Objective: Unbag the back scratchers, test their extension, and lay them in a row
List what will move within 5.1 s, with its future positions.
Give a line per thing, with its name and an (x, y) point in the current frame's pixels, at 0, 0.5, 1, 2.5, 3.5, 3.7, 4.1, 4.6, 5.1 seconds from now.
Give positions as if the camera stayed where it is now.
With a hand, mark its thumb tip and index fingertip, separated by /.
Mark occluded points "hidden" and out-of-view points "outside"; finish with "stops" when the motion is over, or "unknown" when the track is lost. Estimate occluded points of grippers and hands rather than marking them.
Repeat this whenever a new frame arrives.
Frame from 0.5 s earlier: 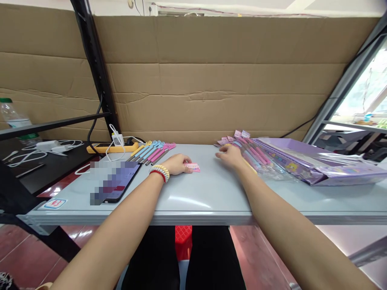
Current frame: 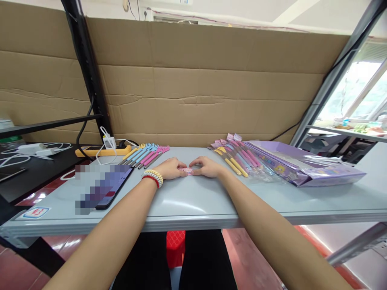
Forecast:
yellow telescopic back scratcher: (227, 160) (227, 160) (227, 156) (174, 147) (178, 146) (180, 152) (197, 144) (208, 135) (194, 144)
clear plastic bag with purple header: (226, 159) (226, 159) (224, 153) (165, 144) (160, 143) (156, 142) (157, 136) (188, 160) (188, 160)
yellow handle grip: (234, 168) hidden hidden (193, 151) (197, 152) (198, 157) (211, 151) (214, 146) (203, 157)
left hand: (190, 174)/(187, 172) (180, 159)/(176, 165) (181, 157)/(177, 163) (166, 139)/(167, 142) (161, 136)/(160, 140) (164, 138)/(162, 141) (147, 136)/(149, 141) (177, 149)/(177, 153) (187, 150)/(186, 156)
right hand: (191, 171)/(189, 168) (230, 160)/(232, 157) (227, 156)/(230, 155) (198, 155)/(197, 151) (202, 155)/(205, 154) (199, 163)/(199, 163) (212, 155)/(211, 156) (208, 145)/(211, 153) (197, 146)/(201, 159)

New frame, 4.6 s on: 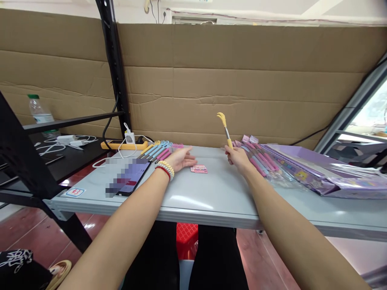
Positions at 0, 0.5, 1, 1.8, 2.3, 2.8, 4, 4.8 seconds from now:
yellow telescopic back scratcher: (227, 134) (216, 141) (219, 148) (209, 150) (200, 146) (204, 151) (231, 149) (224, 150)
yellow handle grip: (230, 146) (219, 156) (205, 151) (196, 153) (190, 150) hidden hidden (149, 146)
left hand: (193, 146)/(192, 150) (203, 148)/(202, 154) (199, 154)/(202, 154) (196, 154)/(197, 157) (191, 151)/(191, 154) (198, 155)/(196, 159) (189, 147)/(180, 149) (170, 142)/(167, 149)
right hand: (223, 145)/(226, 153) (213, 145)/(216, 158) (223, 138)/(222, 145) (214, 149)/(215, 149) (210, 163)/(211, 161) (215, 146)/(211, 152) (303, 141)/(291, 154) (300, 150)/(284, 154)

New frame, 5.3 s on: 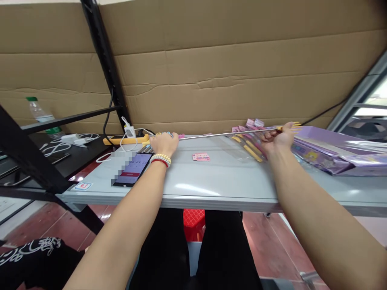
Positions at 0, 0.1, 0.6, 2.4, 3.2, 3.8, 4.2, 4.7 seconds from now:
yellow telescopic back scratcher: (225, 134) (225, 134) (224, 133) (224, 133) (217, 135) (216, 124) (223, 134) (227, 132)
yellow handle grip: (148, 140) (148, 141) (148, 143) hidden hidden (205, 137) (208, 144) (211, 141)
left hand: (173, 133)/(170, 142) (173, 133)/(170, 142) (173, 133)/(171, 142) (151, 132)/(154, 132) (204, 145)/(204, 134) (206, 141)/(207, 144) (219, 148)/(210, 152) (222, 143)/(208, 153)
right hand: (296, 123)/(278, 130) (294, 122)/(277, 130) (282, 120)/(275, 129) (322, 117)/(300, 134) (224, 123)/(218, 133) (214, 109)/(218, 122) (213, 122)/(225, 131) (222, 119)/(232, 130)

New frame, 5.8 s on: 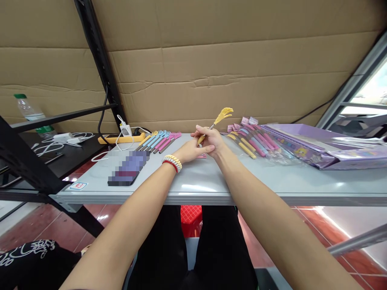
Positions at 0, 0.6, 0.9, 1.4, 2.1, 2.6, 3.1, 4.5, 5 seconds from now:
yellow telescopic back scratcher: (213, 126) (217, 129) (221, 130) (219, 131) (221, 130) (223, 132) (218, 129) (222, 128) (229, 121)
yellow handle grip: (201, 139) (201, 141) (204, 141) (203, 142) (205, 142) (206, 143) (202, 140) (192, 141) (199, 140)
left hand: (215, 147)/(212, 140) (214, 143)/(203, 150) (216, 140)/(205, 150) (215, 141)/(201, 153) (218, 145)/(208, 144) (219, 139)/(207, 153) (218, 143)/(203, 149) (199, 144)/(189, 150) (199, 140)/(198, 147)
right hand: (196, 125)/(204, 133) (200, 131)/(208, 133) (204, 130)/(214, 133) (204, 131)/(213, 134) (205, 127)/(218, 134) (208, 131)/(218, 133) (206, 125)/(216, 131) (241, 114)/(238, 120) (218, 114)/(216, 130)

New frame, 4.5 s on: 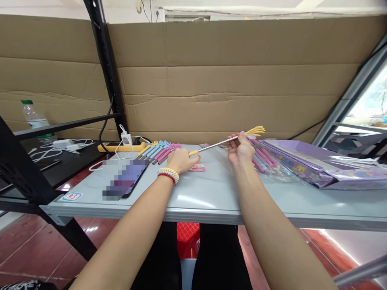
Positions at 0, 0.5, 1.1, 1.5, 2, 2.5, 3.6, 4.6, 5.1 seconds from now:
yellow telescopic back scratcher: (223, 143) (229, 136) (234, 139) (242, 138) (232, 132) (237, 138) (240, 140) (235, 138) (231, 137)
yellow handle grip: (192, 153) (199, 153) (205, 157) (206, 155) (201, 152) (203, 157) (199, 157) (181, 150) hidden
left hand: (199, 157)/(189, 162) (200, 153)/(198, 160) (216, 168)/(208, 165) (218, 166)/(203, 166) (217, 166)/(203, 158) (214, 164)/(205, 166) (213, 162)/(196, 165) (175, 158)/(179, 152) (182, 150)/(180, 152)
right hand: (241, 130)/(238, 135) (218, 129)/(216, 144) (211, 136)/(223, 148) (215, 138)/(227, 147) (210, 136)/(215, 141) (207, 139)/(221, 147) (209, 137)/(220, 147) (236, 134)/(223, 143) (231, 132)/(219, 143)

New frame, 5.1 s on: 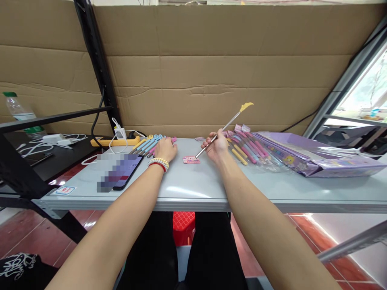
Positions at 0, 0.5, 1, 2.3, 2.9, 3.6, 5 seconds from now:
yellow telescopic back scratcher: (224, 129) (216, 143) (201, 142) (180, 149) (171, 146) (171, 146) (176, 142)
clear plastic bag with purple header: (201, 141) (201, 141) (201, 141) (201, 141) (201, 141) (201, 141) (208, 145)
left hand: (177, 144)/(175, 146) (187, 143)/(180, 156) (185, 141)/(178, 154) (175, 154)/(173, 154) (167, 152)/(166, 150) (166, 152)/(164, 149) (183, 152)/(183, 155)
right hand: (225, 124)/(212, 135) (246, 126)/(232, 131) (224, 126)/(219, 135) (199, 135)/(201, 140) (197, 137)/(198, 141) (194, 142)/(196, 149) (217, 150)/(217, 151)

